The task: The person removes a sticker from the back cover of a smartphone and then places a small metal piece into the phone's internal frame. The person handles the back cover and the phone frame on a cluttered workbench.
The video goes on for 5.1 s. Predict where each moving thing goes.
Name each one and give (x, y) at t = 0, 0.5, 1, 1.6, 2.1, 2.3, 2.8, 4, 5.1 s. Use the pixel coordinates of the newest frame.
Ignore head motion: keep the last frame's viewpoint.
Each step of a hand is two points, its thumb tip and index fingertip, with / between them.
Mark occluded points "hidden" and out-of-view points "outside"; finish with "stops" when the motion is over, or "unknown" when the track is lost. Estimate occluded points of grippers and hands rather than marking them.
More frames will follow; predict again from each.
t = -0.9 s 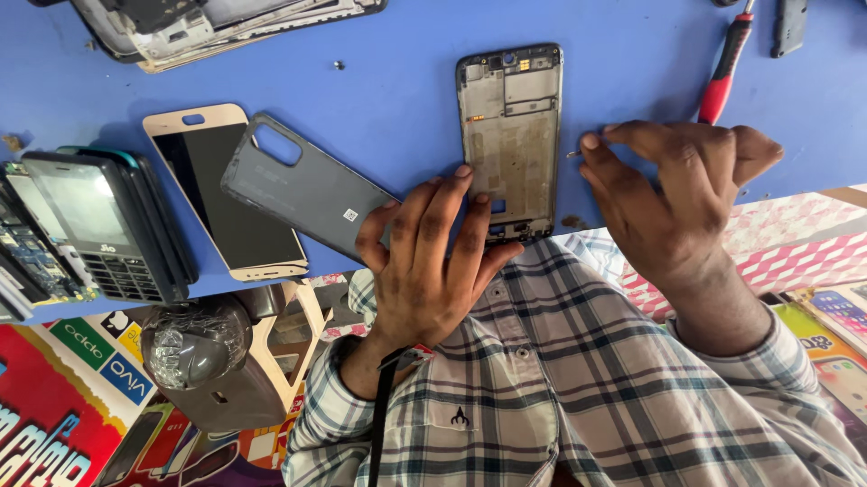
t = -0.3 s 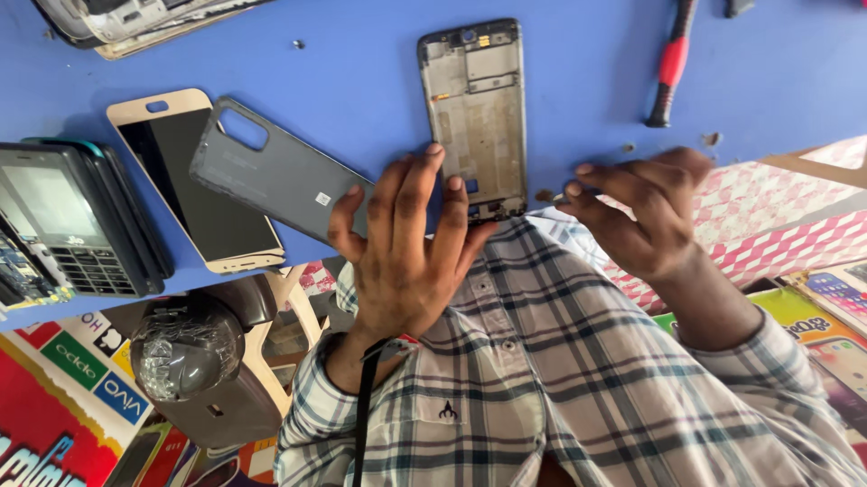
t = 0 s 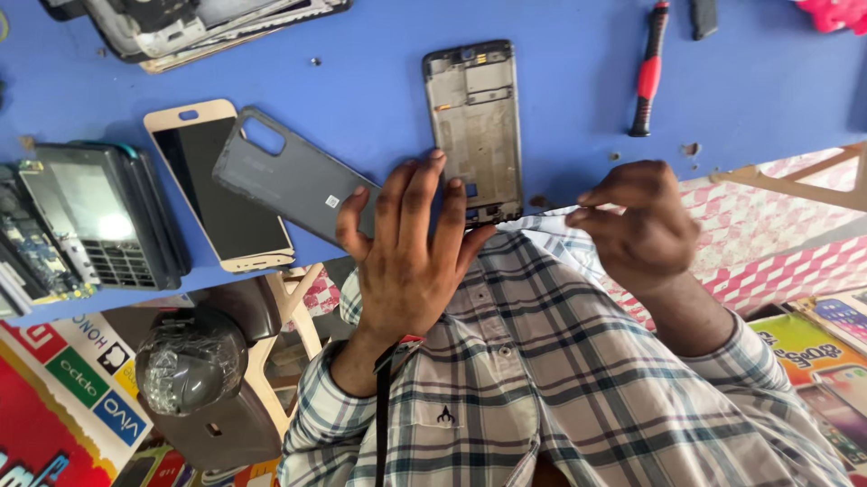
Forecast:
small thin metal piece: (569, 212) (542, 151) (546, 138) (545, 165) (512, 151) (500, 146) (471, 133) (461, 127) (462, 130)
left hand: (494, 222)/(452, 187) (495, 231)/(453, 189) (518, 193)/(486, 163) (539, 181)/(522, 174) (514, 209)/(469, 165) (492, 231)/(432, 159) (492, 249)/(435, 147) (484, 240)/(447, 152) (485, 241)/(448, 156)
right hand: (563, 205)/(584, 210) (574, 121)/(593, 115) (573, 141)/(587, 121) (551, 179)/(557, 141) (577, 130)/(583, 118) (529, 126)/(546, 121) (494, 129)/(482, 129) (478, 122)/(472, 121) (480, 126)/(473, 124)

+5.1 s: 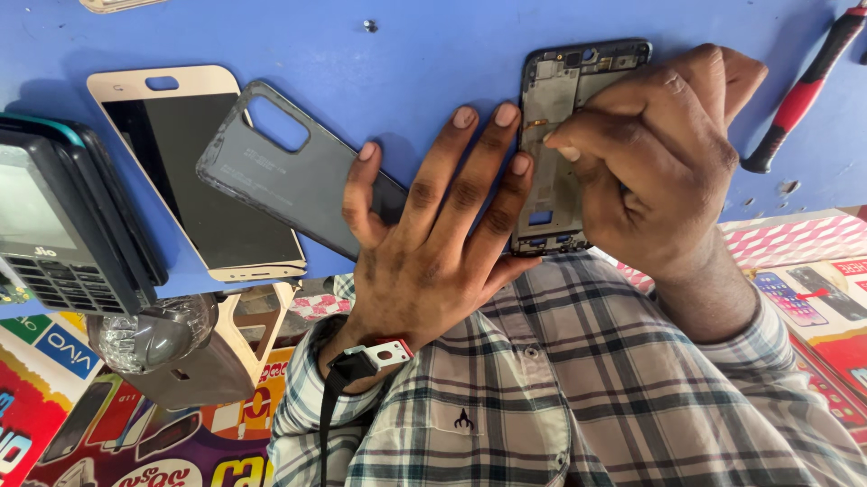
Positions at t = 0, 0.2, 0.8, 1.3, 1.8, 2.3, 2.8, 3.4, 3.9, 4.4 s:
small thin metal piece: (542, 141) (542, 139) (535, 139) (532, 136) (530, 139) (525, 140) (526, 144) (522, 147) (527, 138) (529, 149)
right hand: (563, 136)/(563, 138) (561, 138)/(564, 137) (566, 137)/(559, 137) (559, 137)/(557, 138) (560, 140)/(552, 142) (563, 143)/(544, 140) (559, 144)/(542, 143) (562, 144)/(544, 145) (557, 130)/(546, 136) (563, 143)/(553, 145)

